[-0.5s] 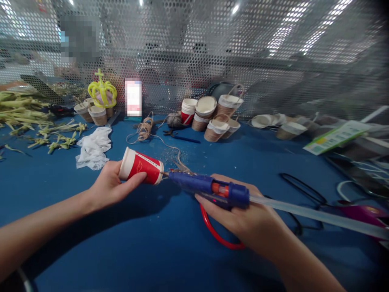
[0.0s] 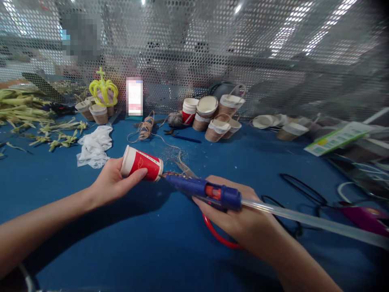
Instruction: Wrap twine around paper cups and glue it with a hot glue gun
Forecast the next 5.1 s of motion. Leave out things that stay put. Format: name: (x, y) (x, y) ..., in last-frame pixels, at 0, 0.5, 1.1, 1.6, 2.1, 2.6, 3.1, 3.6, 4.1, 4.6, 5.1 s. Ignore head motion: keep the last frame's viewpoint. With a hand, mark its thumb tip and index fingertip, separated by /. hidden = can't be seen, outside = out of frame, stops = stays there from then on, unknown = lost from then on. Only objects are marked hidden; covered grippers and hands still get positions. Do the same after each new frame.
red and white paper cup: (143, 165) (144, 167) (144, 171) (141, 168) (145, 179) (147, 183) (148, 185) (147, 185) (147, 184) (147, 184) (146, 176)
blue hot glue gun: (204, 191) (223, 171) (218, 153) (215, 161) stops
strand of jute twine: (179, 153) (179, 153) (179, 153) (179, 153) (171, 170) (175, 173) (174, 174) (173, 174) (174, 174) (173, 174) (168, 179)
left hand: (146, 172)/(149, 174) (148, 173)/(149, 174) (148, 172)/(149, 172) (145, 167)/(146, 167) (149, 176)/(150, 176) (153, 183)/(153, 182) (151, 186)/(150, 185) (150, 188)/(149, 189) (150, 188)/(147, 189) (150, 184)/(151, 183) (150, 172)/(154, 171)
right hand: (197, 196)/(209, 205) (204, 184)/(208, 183) (212, 154)/(218, 164) (189, 173)/(195, 191) (174, 164)/(168, 165) (174, 167)/(176, 172) (173, 172)/(176, 178) (171, 174)/(175, 179) (173, 173)/(177, 181) (172, 172)/(175, 179) (169, 183)/(167, 185)

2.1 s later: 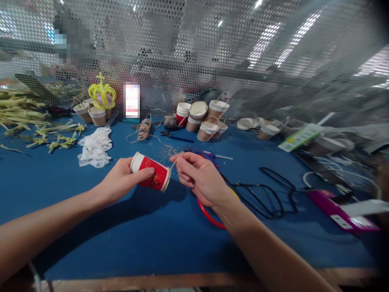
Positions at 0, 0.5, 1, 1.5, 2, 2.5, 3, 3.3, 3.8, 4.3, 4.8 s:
strand of jute twine: (173, 165) (175, 167) (175, 168) (174, 168) (175, 168) (174, 169) (170, 173) (171, 175) stops
left hand: (155, 170)/(154, 170) (158, 175)/(158, 175) (157, 178)/(156, 178) (157, 180)/(155, 181) (156, 180)/(153, 182) (157, 176)/(156, 176) (155, 166)/(158, 166) (156, 169)/(158, 168) (158, 170)/(161, 169) stops
right hand: (177, 158)/(171, 159) (176, 161)/(177, 166) (175, 165)/(177, 171) (174, 167)/(176, 172) (175, 167)/(178, 173) (174, 167)/(176, 173) (171, 176)/(169, 178) (171, 178)/(171, 181) (173, 180)/(172, 185) stops

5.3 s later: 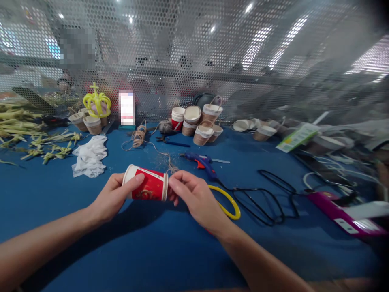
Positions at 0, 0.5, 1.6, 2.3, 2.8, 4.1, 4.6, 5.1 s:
red and white paper cup: (146, 184) (150, 178) (153, 191) (148, 202) (137, 165) (137, 169) stops
blue hot glue gun: (203, 161) (203, 161) (203, 161) (203, 161) (202, 160) (182, 177) (180, 177) (180, 182)
strand of jute twine: (169, 178) (172, 174) (164, 174) (140, 173) (129, 152) (125, 158) stops
left hand: (144, 176)/(153, 185) (149, 186)/(151, 178) (153, 190)/(158, 192) (152, 181)/(147, 199) (135, 153)/(139, 167) stops
right hand: (170, 179)/(169, 187) (174, 177)/(171, 183) (175, 165)/(162, 167) (143, 172)/(135, 172) (207, 171)/(213, 171) (173, 184)/(180, 186) (175, 183)/(182, 186) (175, 185)/(181, 190)

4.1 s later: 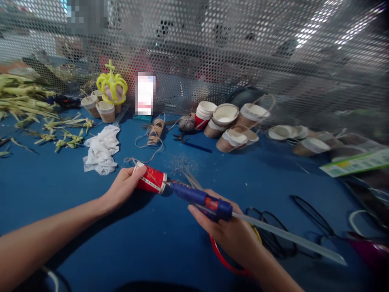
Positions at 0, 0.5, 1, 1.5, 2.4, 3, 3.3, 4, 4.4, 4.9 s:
left hand: (148, 166)/(153, 179) (148, 164)/(153, 176) (150, 164)/(153, 176) (148, 167)/(152, 179) (148, 169)/(152, 183) (149, 177)/(153, 190) (149, 175)/(155, 187) stops
right hand: (191, 208)/(199, 213) (193, 205)/(201, 212) (193, 208)/(199, 215) (193, 208)/(201, 215) (195, 206)/(206, 216) (194, 198)/(195, 203) (198, 201)/(191, 203) (196, 203)/(207, 214) (196, 206)/(208, 216) (196, 208)/(208, 217)

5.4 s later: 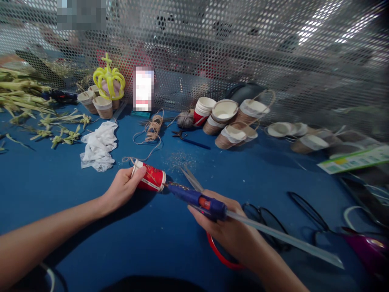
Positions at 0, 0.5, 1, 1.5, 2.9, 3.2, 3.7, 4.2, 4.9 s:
blue hot glue gun: (199, 201) (196, 205) (198, 201) (199, 199) (201, 188) (202, 195) (197, 202) (201, 193) (198, 181)
right hand: (193, 206)/(203, 217) (192, 209)/(201, 218) (192, 205)/(202, 214) (192, 204)/(204, 214) (202, 199)/(190, 199) (194, 201)/(205, 211) (191, 207)/(201, 216) (193, 198)/(202, 207) (193, 192)/(188, 190)

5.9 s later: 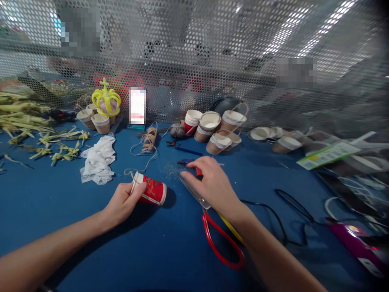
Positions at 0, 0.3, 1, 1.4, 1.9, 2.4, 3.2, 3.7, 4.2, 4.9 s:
red and white paper cup: (150, 190) (147, 192) (152, 197) (152, 197) (151, 197) (150, 198) (149, 199) (149, 199) (149, 200) (145, 188)
strand of jute twine: (134, 176) (139, 181) (165, 177) (166, 178) (165, 179) (166, 179) (166, 180) (165, 182) (164, 182) (158, 166)
left hand: (145, 183)/(151, 197) (148, 186)/(151, 200) (152, 187)/(154, 196) (150, 190)/(154, 196) (151, 193)/(155, 199) (149, 197)/(147, 212) (146, 200)/(145, 215) (146, 199)/(146, 214) (147, 197)/(147, 213) (144, 175)/(145, 184)
right hand: (183, 173)/(187, 170) (151, 195)/(153, 197) (169, 182)/(164, 179) (169, 181)/(164, 178) (168, 183)/(162, 180) (169, 182)/(163, 180) (168, 183)/(163, 182) (166, 185)/(161, 183) (166, 186)/(161, 184) (175, 176)/(169, 171)

